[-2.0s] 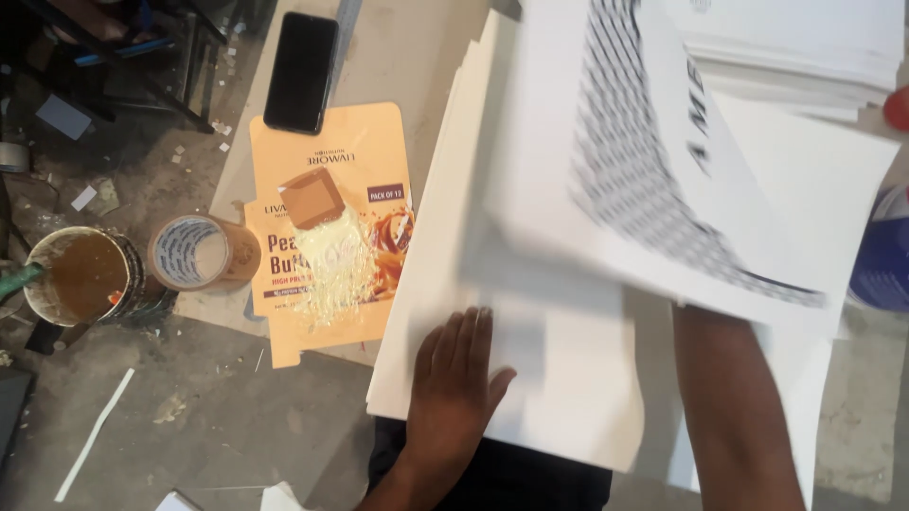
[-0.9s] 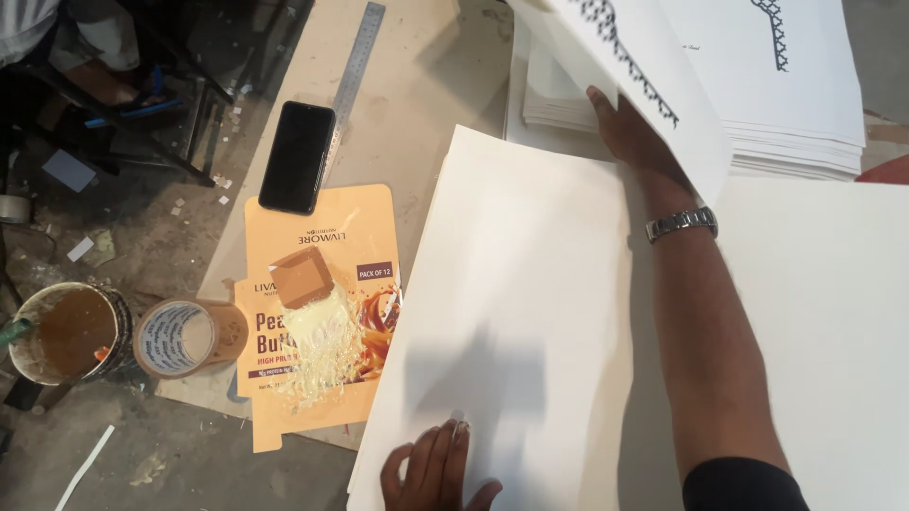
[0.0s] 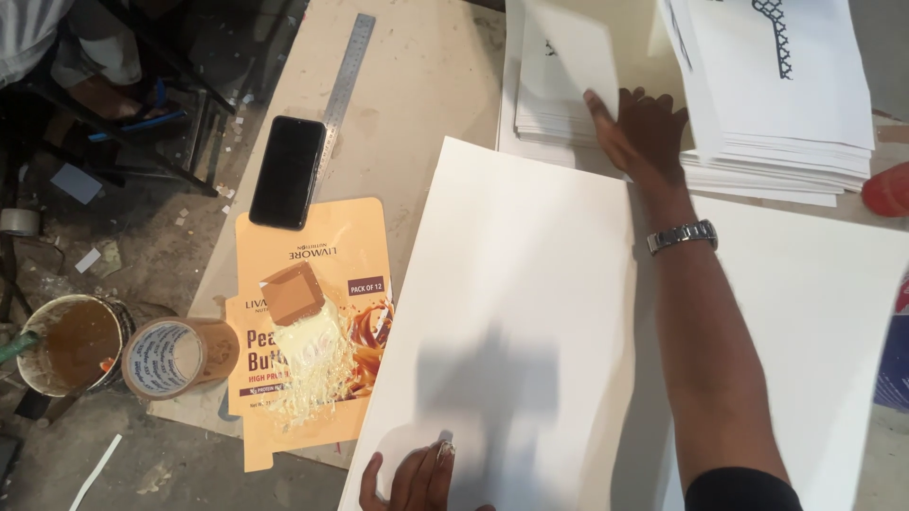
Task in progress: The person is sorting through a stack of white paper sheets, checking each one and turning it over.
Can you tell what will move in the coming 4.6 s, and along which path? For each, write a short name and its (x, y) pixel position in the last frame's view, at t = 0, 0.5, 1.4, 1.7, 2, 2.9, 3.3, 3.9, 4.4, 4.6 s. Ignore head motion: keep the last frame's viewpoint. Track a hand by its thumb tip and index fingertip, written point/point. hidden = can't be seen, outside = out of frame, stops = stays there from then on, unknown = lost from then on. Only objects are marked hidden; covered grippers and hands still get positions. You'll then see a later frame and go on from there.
white sheet printed AMBER: (625, 57) (619, 63) (639, 60) (628, 59) (669, 57) (666, 125) stops
left hand: (481, 497)/(443, 455) (481, 505)/(443, 458) (457, 479)/(449, 460) (449, 483)/(442, 464) (451, 492)/(433, 463) outside/(437, 463) outside/(429, 468) outside/(376, 465) outside/(380, 453) outside/(380, 460)
right hand: (589, 97)/(628, 102) (562, 140)/(613, 90) (579, 143)/(631, 90) (593, 149)/(634, 98) (594, 123)/(627, 111) (530, 217)/(557, 170) (667, 245)/(731, 219) (715, 243)/(763, 223) (718, 243)/(729, 220) (715, 243)/(726, 222)

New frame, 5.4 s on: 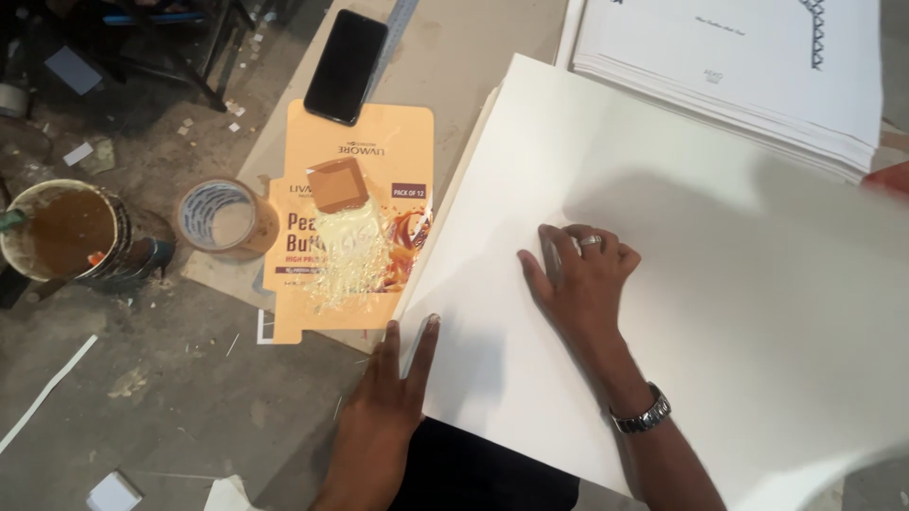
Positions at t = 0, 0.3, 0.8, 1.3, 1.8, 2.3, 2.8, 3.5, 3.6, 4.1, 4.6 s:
left hand: (410, 398)/(427, 322) (417, 409)/(431, 320) (420, 413)/(437, 324) (377, 302)/(346, 252) (382, 270)/(363, 234) (338, 270)/(362, 253) (483, 142)/(493, 116) (489, 112)/(501, 97) (478, 122)/(489, 118) (489, 105)/(504, 99) (460, 170)/(475, 166)
right hand: (526, 257)/(544, 233) (516, 260)/(549, 226) (518, 267)/(554, 213) (520, 273)/(547, 221) (512, 274)/(553, 218) (515, 275)/(550, 219) (515, 282)/(549, 221) stops

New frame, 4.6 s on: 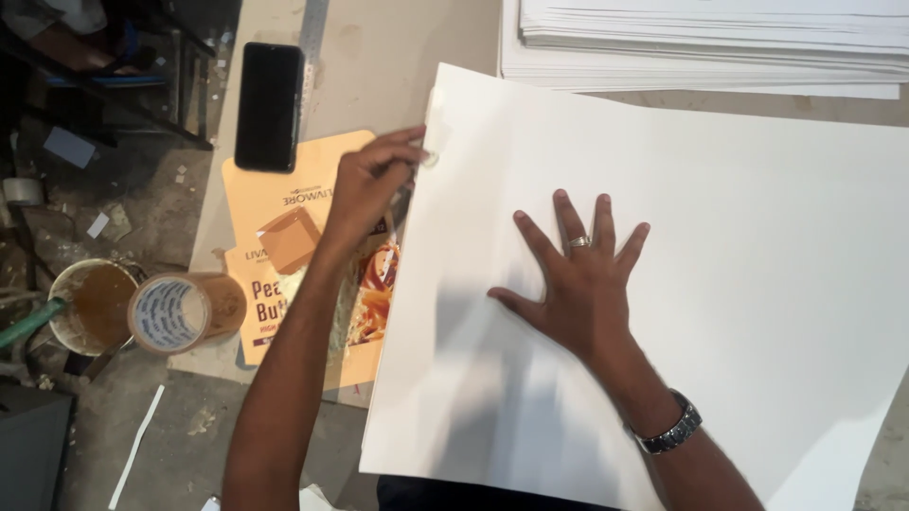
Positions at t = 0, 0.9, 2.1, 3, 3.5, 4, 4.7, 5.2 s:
left hand: (407, 169)/(424, 159) (356, 447)/(365, 440) (328, 451)/(357, 440) (379, 193)/(403, 162) (422, 89)/(441, 69) (402, 193)/(419, 184) (331, 497)/(345, 503) (349, 499)/(359, 465)
right hand: (493, 295)/(519, 218) (505, 289)/(537, 214) (507, 288)/(539, 210) (493, 290)/(527, 213) (494, 299)/(519, 222) (493, 295)/(521, 221) (502, 304)/(535, 233) (499, 296)/(516, 263)

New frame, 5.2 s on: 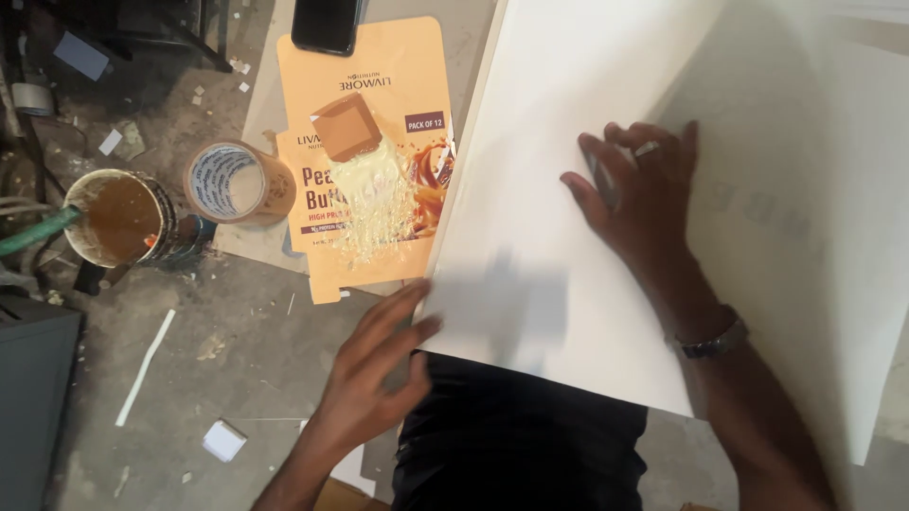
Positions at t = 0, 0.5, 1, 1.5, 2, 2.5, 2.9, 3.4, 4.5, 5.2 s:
white sheet printed AMBER: (668, 213) (684, 202) (697, 196) (693, 210) (673, 185) stops
left hand: (418, 358)/(435, 319) (540, 363)/(541, 267) (562, 359)/(548, 268) (451, 145)/(459, 101) outside (472, 23)/(475, 17) (452, 21)/(481, 12) (452, 87)/(468, 76) (411, 174)/(434, 173) (456, 58)/outside
right hand: (566, 183)/(588, 145) (544, 212)/(573, 145) (558, 269)/(570, 210) (529, 219)/(548, 146) (530, 214)/(547, 137) stops

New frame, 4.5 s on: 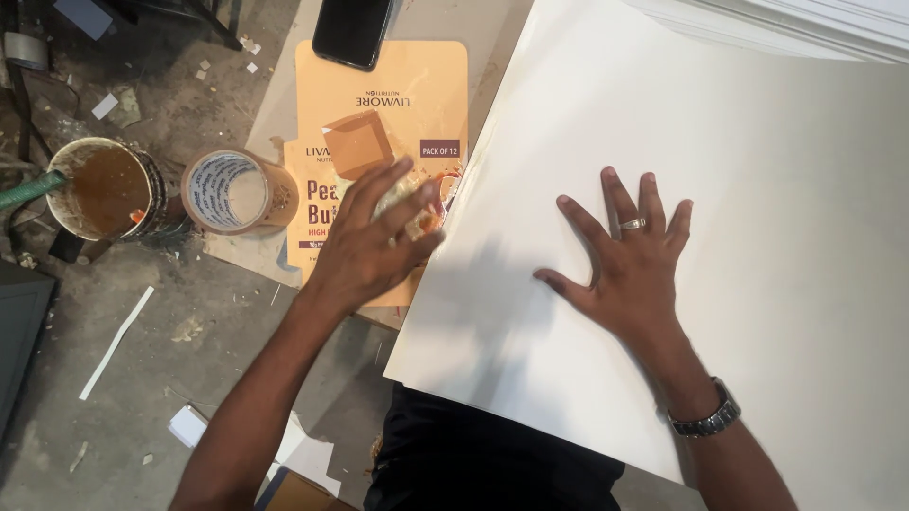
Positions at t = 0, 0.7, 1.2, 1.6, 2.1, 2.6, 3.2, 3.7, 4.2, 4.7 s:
white sheet printed AMBER: (668, 255) (668, 255) (668, 255) (668, 255) (668, 255) (668, 255) (668, 255) (670, 262) (689, 275) (813, 93)
left hand: (413, 229)/(438, 233) (471, 116)/(481, 52) (438, 159)/(454, 90) (514, 7)/outside (454, 129)/(502, 111) (391, 344)/(405, 327) (351, 385)/(374, 368) (387, 437)/(399, 421) outside/(353, 462) (540, 325)/(493, 252)
right hand: (537, 276)/(561, 206) (539, 276)/(562, 205) (538, 273)/(563, 205) (542, 278)/(566, 208) (545, 276)/(568, 206) (540, 276)/(571, 214) (536, 311)/(563, 257) (519, 367)/(551, 301) (545, 483)/(527, 379) (669, 150)/(680, 107)

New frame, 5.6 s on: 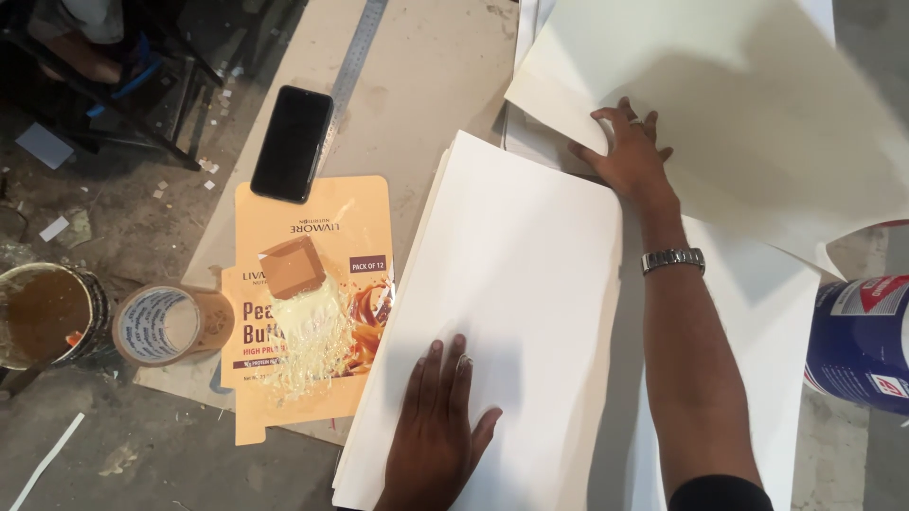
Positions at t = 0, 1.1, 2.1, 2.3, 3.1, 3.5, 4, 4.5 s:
white sheet printed AMBER: (710, 106) (737, 91) (724, 87) (722, 89) (665, 166) stops
left hand: (499, 412)/(462, 359) (499, 412)/(460, 361) (497, 415)/(465, 359) (497, 415)/(464, 359) (491, 423)/(465, 360) (329, 340)/(309, 305) (334, 343)/(320, 322) (300, 345)/(327, 320)
right hand: (568, 149)/(592, 118) (573, 143)/(594, 114) (568, 121)/(596, 99) (565, 122)/(597, 92) (493, 289)/(510, 250) (496, 289)/(517, 250) stops

